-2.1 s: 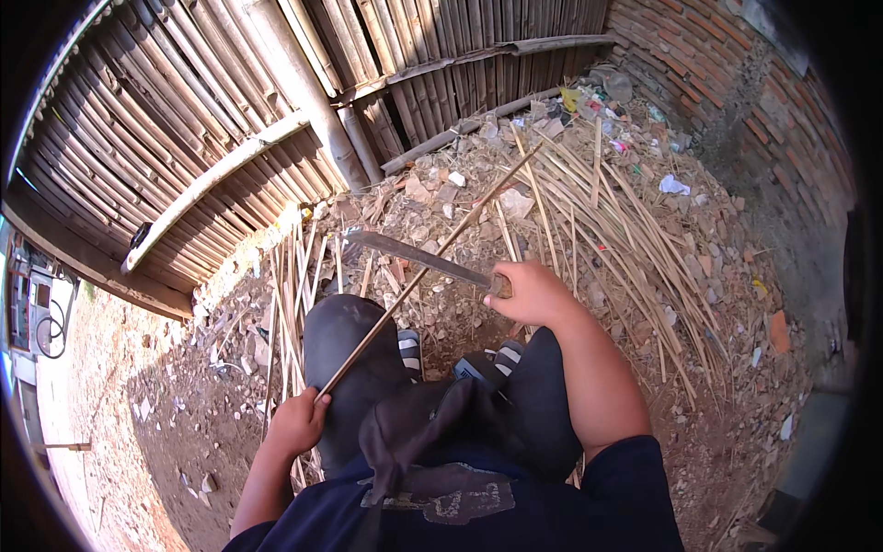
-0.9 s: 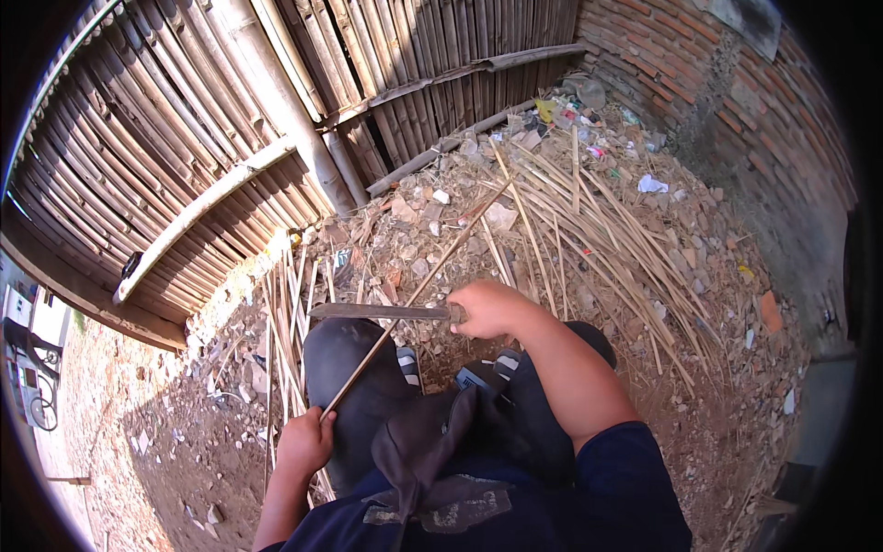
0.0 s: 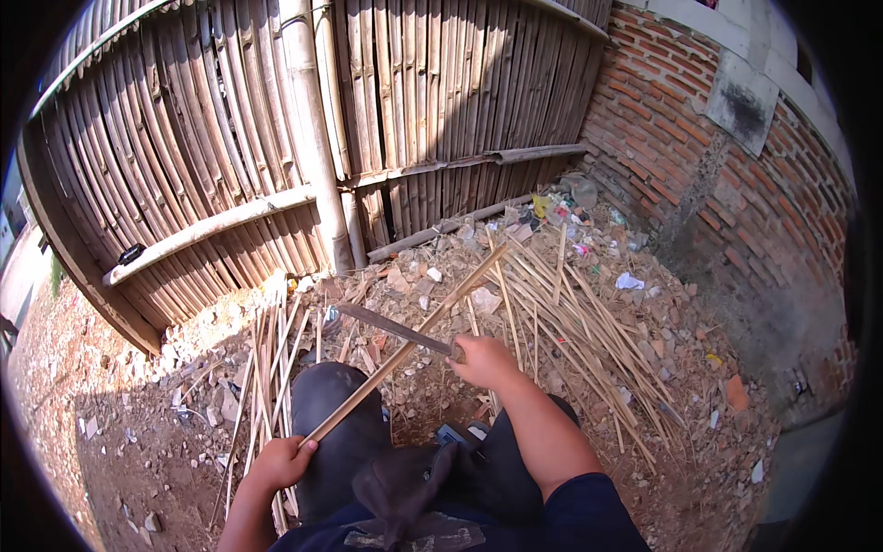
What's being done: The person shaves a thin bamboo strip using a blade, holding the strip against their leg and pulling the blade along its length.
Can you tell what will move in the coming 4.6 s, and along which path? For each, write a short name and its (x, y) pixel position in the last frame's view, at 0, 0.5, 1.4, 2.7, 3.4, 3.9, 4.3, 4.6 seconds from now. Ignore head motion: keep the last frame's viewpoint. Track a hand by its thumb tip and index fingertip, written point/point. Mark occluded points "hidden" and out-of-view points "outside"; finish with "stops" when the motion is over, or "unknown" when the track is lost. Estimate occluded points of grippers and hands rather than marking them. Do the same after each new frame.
long flat bamboo strip: (407, 349) (399, 352) (396, 338) stops
long metal knife: (402, 331) (429, 303) (391, 344) (374, 362) (396, 320) (400, 342) (406, 323) (391, 345)
left hand: (314, 445)/(305, 454) (312, 443)/(300, 452) (316, 444)/(292, 457) (304, 440)/(292, 449) stops
right hand: (450, 363)/(462, 351) (462, 347)/(467, 333) (447, 368)/(448, 351) (439, 380)/(442, 366) (443, 366)/(448, 354) (450, 374)/(453, 359) (448, 367)/(454, 355) (442, 374)/(446, 361)

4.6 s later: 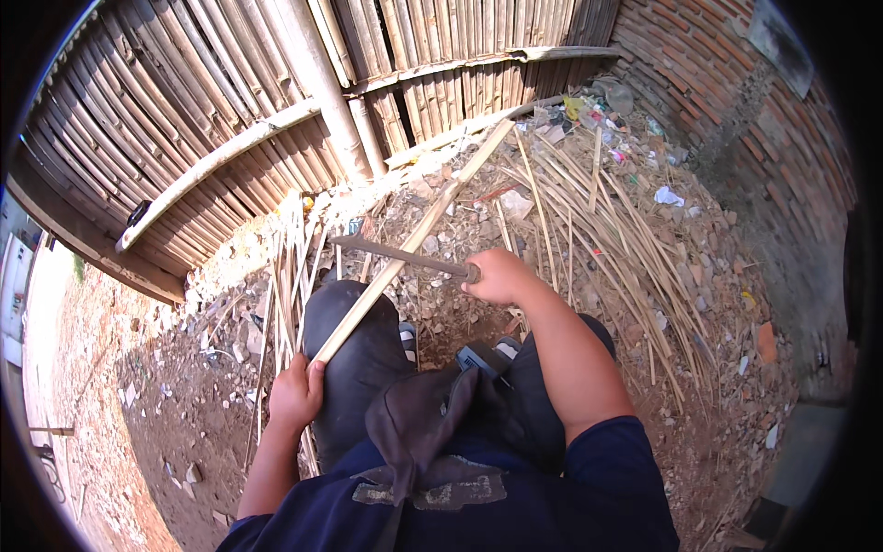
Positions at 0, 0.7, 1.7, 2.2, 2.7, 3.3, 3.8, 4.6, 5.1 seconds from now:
long metal knife: (408, 257) (422, 235) (420, 238) (418, 237) (418, 237) (412, 251) (404, 264) (429, 226) (432, 224)
right hand: (466, 286)/(470, 272) (469, 285)/(475, 264) (469, 285)/(476, 265) (467, 281)/(474, 268) (467, 286)/(472, 264) (471, 287)/(474, 268) (465, 297)/(467, 276) (477, 278)/(483, 264) (478, 277)/(487, 264)

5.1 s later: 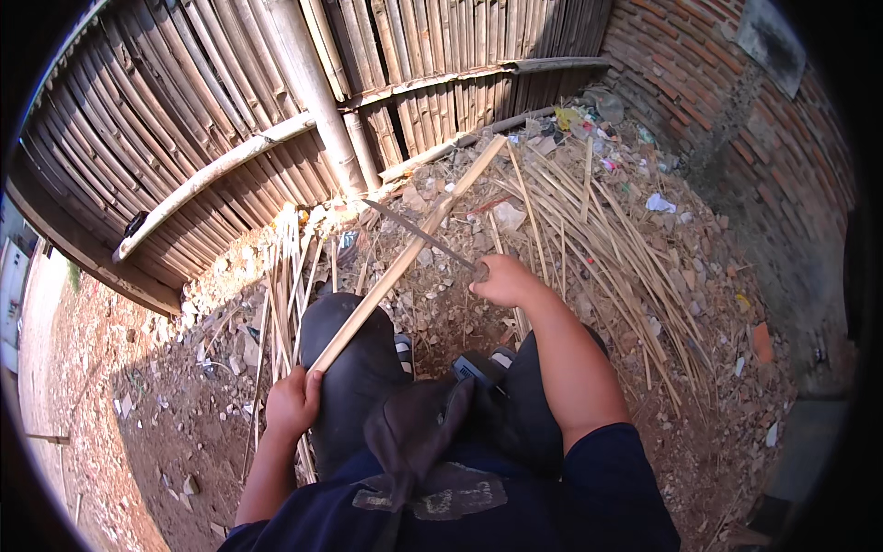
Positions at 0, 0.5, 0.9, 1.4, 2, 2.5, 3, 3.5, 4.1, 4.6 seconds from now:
long metal knife: (426, 237) (431, 231) (434, 237) (391, 275) (405, 258) (398, 270) (404, 266) (404, 261) (410, 258) (434, 230)
right hand: (473, 289)/(481, 276) (475, 282)/(480, 265) (491, 270)/(500, 250) (462, 297)/(464, 278) (469, 291)/(468, 273) (466, 299)/(464, 280) (471, 295)/(471, 278) (469, 294)/(472, 278) (470, 295)/(471, 278) (475, 280)/(479, 266)

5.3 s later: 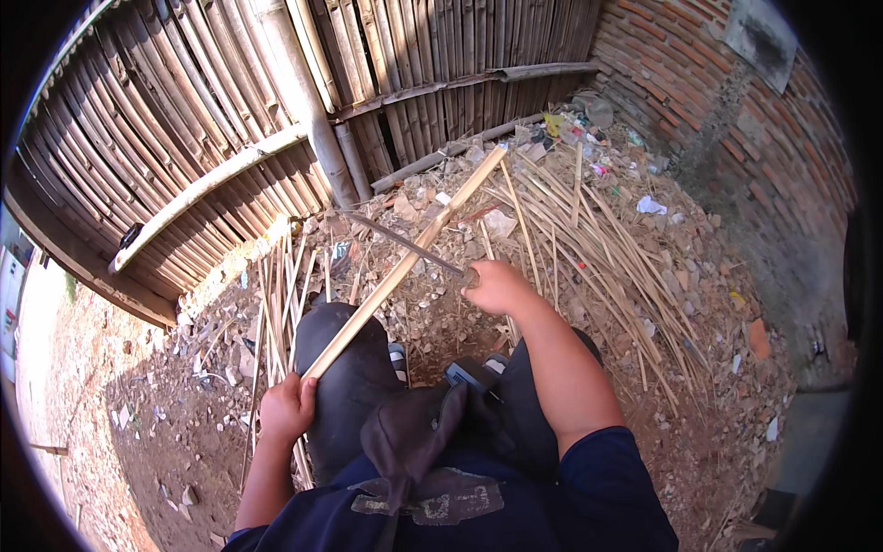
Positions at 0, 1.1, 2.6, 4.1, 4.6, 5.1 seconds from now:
long metal knife: (415, 248) (407, 253) (418, 248) (422, 245) (407, 259) (440, 223)
right hand: (465, 293)/(469, 275) (465, 297)/(470, 284) (467, 292)/(474, 277) (481, 285)/(485, 266) (471, 294)/(477, 275) (480, 275)/(485, 260)

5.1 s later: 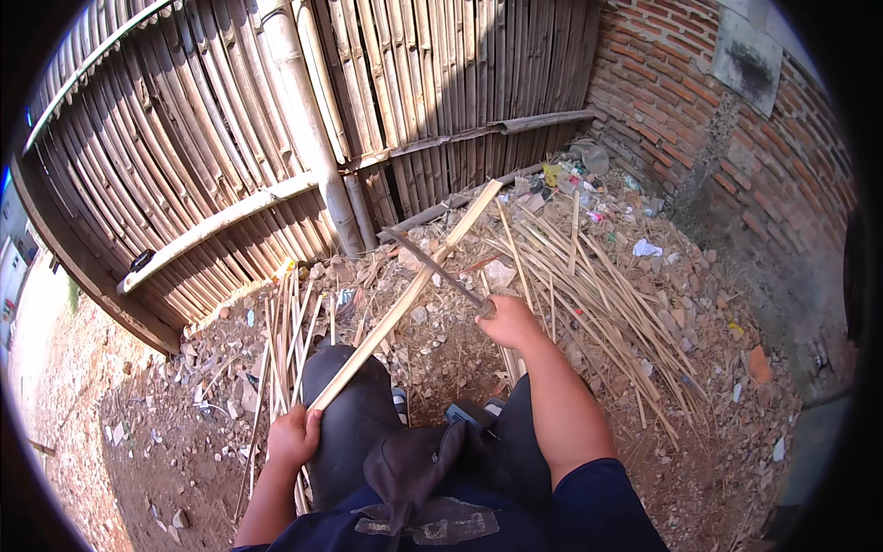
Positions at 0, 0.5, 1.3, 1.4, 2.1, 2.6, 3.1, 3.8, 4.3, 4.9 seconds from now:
long metal knife: (443, 273) (453, 276) (446, 270) (433, 290) (452, 263) (453, 265) (453, 265) (453, 265) (451, 261) (456, 267)

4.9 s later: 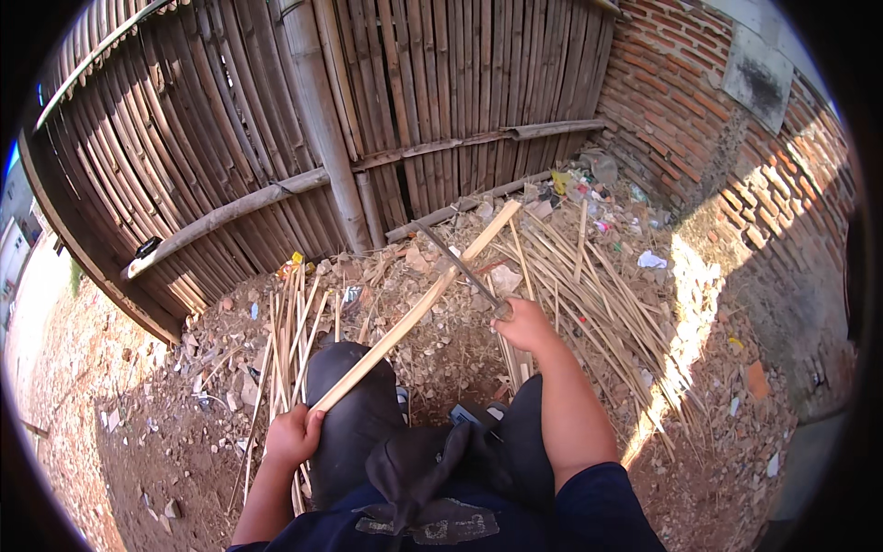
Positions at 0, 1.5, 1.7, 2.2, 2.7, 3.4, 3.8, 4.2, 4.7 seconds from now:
long flat bamboo strip: (417, 312) (412, 305) (414, 306) (403, 297) (400, 296) (399, 298) (399, 305) (399, 300) (395, 296)
long metal knife: (464, 269) (442, 286) (455, 277) (403, 323) (443, 276) (426, 297) (427, 304) (415, 314) (415, 310)
right hand: (492, 323)/(500, 309) (480, 333)/(483, 318) (487, 324)/(493, 310) (463, 350)/(463, 333) (483, 327)/(487, 313) (472, 337)/(476, 314) (471, 343)/(476, 325) (471, 346)/(472, 332) (468, 344)/(471, 330)

